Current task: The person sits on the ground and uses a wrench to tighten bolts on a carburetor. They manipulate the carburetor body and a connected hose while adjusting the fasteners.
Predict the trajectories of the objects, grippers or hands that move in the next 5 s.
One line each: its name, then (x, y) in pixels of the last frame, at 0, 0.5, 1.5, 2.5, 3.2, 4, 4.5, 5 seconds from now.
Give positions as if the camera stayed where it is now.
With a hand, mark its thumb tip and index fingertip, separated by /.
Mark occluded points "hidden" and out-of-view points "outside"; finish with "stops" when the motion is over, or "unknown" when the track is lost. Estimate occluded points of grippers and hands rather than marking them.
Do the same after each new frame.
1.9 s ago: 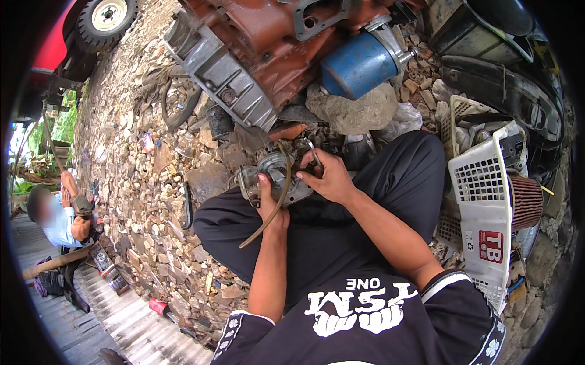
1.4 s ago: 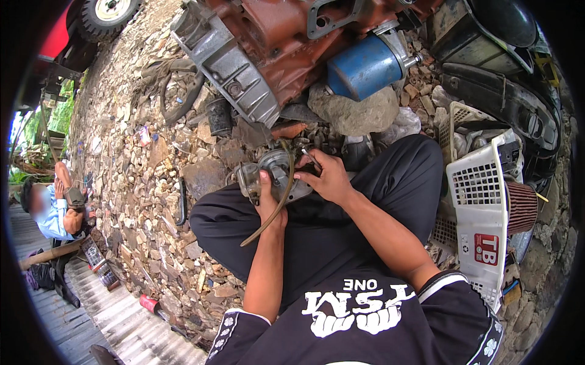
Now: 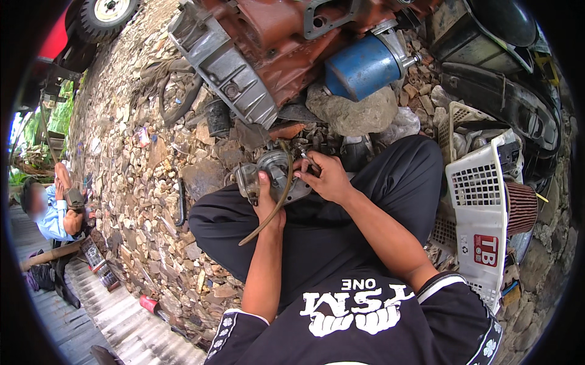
right hand: (296, 177)/(307, 171) (297, 176)/(304, 169) (295, 174)/(300, 165) (294, 174)/(299, 164) (299, 176)/(297, 165) (300, 177)/(298, 167) stops

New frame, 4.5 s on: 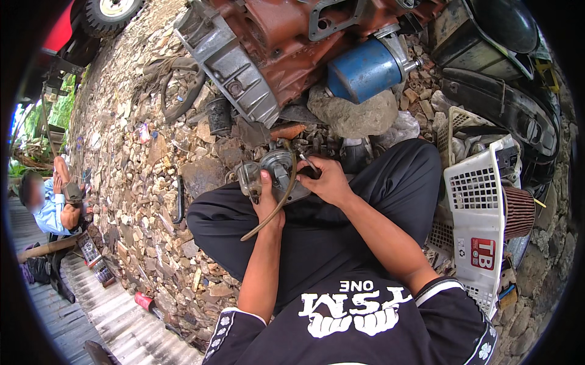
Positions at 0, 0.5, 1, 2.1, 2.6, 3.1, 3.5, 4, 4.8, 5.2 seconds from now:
metal carburetor with hose: (273, 175) (273, 175) (272, 175) (272, 176) (272, 176) (262, 179) (203, 206) (214, 189) (203, 235) (212, 208)
small steel wrench: (309, 163) (311, 162) (309, 164) (311, 162) (309, 166) (331, 154) (305, 161) (285, 164) (247, 176) (256, 168)
left hand: (263, 172)/(264, 167) (260, 173)/(264, 167) (261, 173)/(263, 167) (263, 173)/(264, 167) (263, 173)/(264, 168) (245, 181)/(250, 172) (181, 223)/(187, 204) (197, 199)/(205, 184) (186, 252)/(192, 237) (203, 216)/(202, 211)
right hand: (300, 180)/(301, 169) (298, 180)/(301, 168) (294, 180)/(297, 168) (294, 183)/(299, 168) (297, 180)/(296, 169) (318, 154)/(312, 151) (292, 169)/(303, 170) (283, 168)/(286, 165) (249, 191)/(247, 175) (255, 175)/(255, 165)

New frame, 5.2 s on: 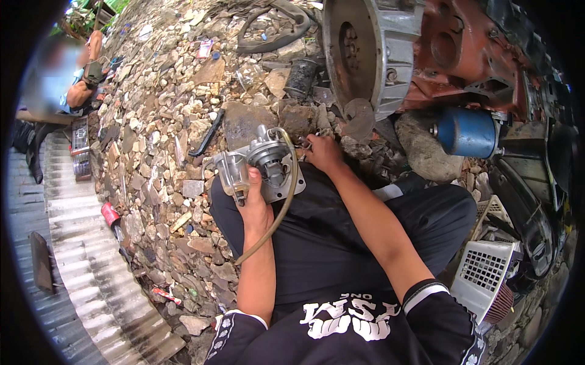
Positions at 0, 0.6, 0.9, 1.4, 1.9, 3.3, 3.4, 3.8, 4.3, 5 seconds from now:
metal carburetor with hose: (261, 166) (271, 158) (271, 162) (219, 220) (164, 240) (192, 208) (197, 207) (183, 213) (191, 208) (214, 201)
small steel wrench: (306, 146) (320, 147) (319, 138) (309, 115) (380, 108) (270, 190) (279, 189) (305, 186) (295, 205) (293, 191)
clear plastic cup: hidden hidden hidden hidden hidden (239, 180) (236, 178) (263, 172) (251, 195) (259, 190)
left hand: (250, 170)/(244, 162) (263, 157)/(256, 147) (258, 165)/(254, 151) (185, 232)/(208, 189) (117, 258)/(144, 215) (168, 210)/(178, 198) (172, 209)/(184, 197) (157, 219)/(171, 204) (165, 214)/(180, 199) (190, 207)/(199, 195)
right hand: (302, 152)/(306, 143) (316, 152)/(321, 142) (309, 140)/(315, 134) (309, 132)/(305, 132) (365, 91)/(353, 97) (272, 187)/(261, 185) (280, 181)/(267, 180) (306, 178)/(293, 173) (293, 197)/(282, 195) (300, 194)/(290, 188)

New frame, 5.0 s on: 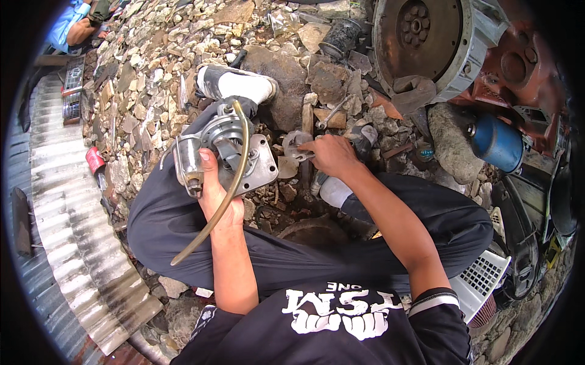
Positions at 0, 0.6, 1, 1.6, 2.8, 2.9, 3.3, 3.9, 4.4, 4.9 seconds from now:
metal carburetor with hose: (225, 151) (226, 149) (227, 153) (227, 152) (218, 153) (219, 152) (223, 154) (236, 154) (264, 150) (287, 137)
small steel wrench: (309, 153) (308, 147) (285, 152) (278, 169) (263, 134) (268, 144) (299, 127) (349, 105) (394, 162) (378, 146)
clear plastic cup: (296, 145) (296, 149) (298, 140) (296, 148) (269, 144) (280, 141) stops
left hand: (196, 154)/(206, 141) (198, 154)/(208, 141) (200, 152)/(209, 141) (204, 152)/(208, 141) (191, 152)/(206, 139) (191, 153)/(205, 140) (197, 152)/(210, 139) (214, 150)/(224, 137) (235, 141)/(254, 127) (273, 130)/(271, 126)
right hand: (316, 158)/(306, 149) (306, 155)/(313, 151) (284, 153)/(297, 155) (287, 164)/(291, 166) (270, 142)/(270, 134) (277, 146)/(277, 140) (300, 140)/(301, 131) (336, 114)/(349, 105) (398, 179)/(402, 182) (380, 151)/(378, 141)

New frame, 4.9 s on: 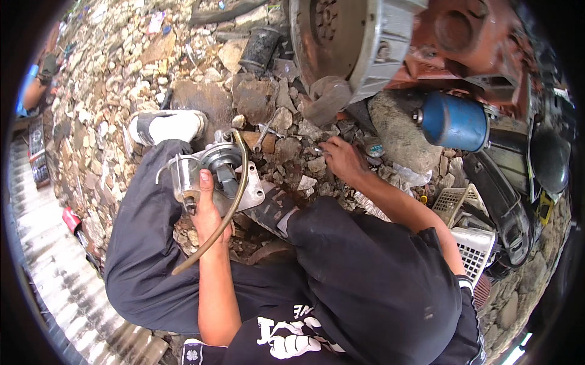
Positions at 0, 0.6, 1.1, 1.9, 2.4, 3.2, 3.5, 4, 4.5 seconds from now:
metal carburetor with hose: (217, 172) (231, 172) (233, 166) (206, 172) (187, 175) (163, 198) (164, 196) (164, 197) (171, 196)
small steel wrench: (323, 151) (317, 150) (319, 147) (305, 161) (283, 138) (212, 160) (230, 177) hidden hidden
clear plastic cup: (199, 187) (199, 187) (199, 187) (199, 187) (199, 187) (199, 187) (201, 184) (212, 184) (219, 189)
left hand: (197, 173)/(202, 164) (220, 165)/(223, 157) (219, 159)/(223, 153) (190, 169)/(201, 163) (174, 176)/(169, 169) (150, 201)/(150, 193) (152, 198)/(150, 189) (151, 202)/(148, 194) (157, 199)/(154, 192)
right hand: (325, 155)/(321, 145) (324, 146)/(329, 147) (323, 151)/(324, 142) (313, 157)/(316, 157) (270, 158)/(277, 154) (217, 177)/(222, 165) (236, 191)/(237, 175) (248, 199)/(253, 197) (248, 198)/(250, 194)

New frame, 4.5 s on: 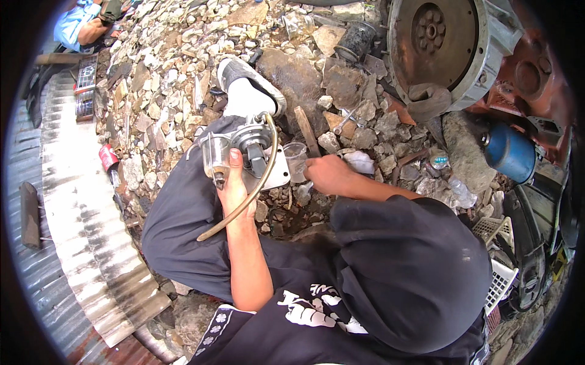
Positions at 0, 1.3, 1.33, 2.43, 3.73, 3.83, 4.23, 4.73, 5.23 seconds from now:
metal carburetor with hose: (243, 153) (245, 154) (247, 154) (284, 155) (289, 157) (290, 156) (296, 154) (302, 159) (304, 159)
small steel wrench: hidden (336, 166) (342, 160) (383, 157) (355, 137) (354, 137) (386, 168) (406, 164) (393, 191)
clear plastic cup: (295, 160) (328, 147) (334, 139) (361, 90) stops
left hand: (231, 152)/(223, 146) (228, 148)/(238, 142) (228, 147)/(239, 142) (275, 148)/(271, 145) (281, 149)/(276, 147) (281, 149)/(277, 147) (291, 149)/(285, 145) (296, 152)/(288, 148) (299, 153)/(286, 145)
right hand: (313, 178)/(315, 175) (339, 163)/(339, 155) (344, 157)/(344, 148) (374, 168)/(382, 149) (354, 142)/(358, 131) (355, 143)/(360, 134) (382, 171)/(386, 163) (402, 169)/(407, 150) (395, 199)/(395, 184)

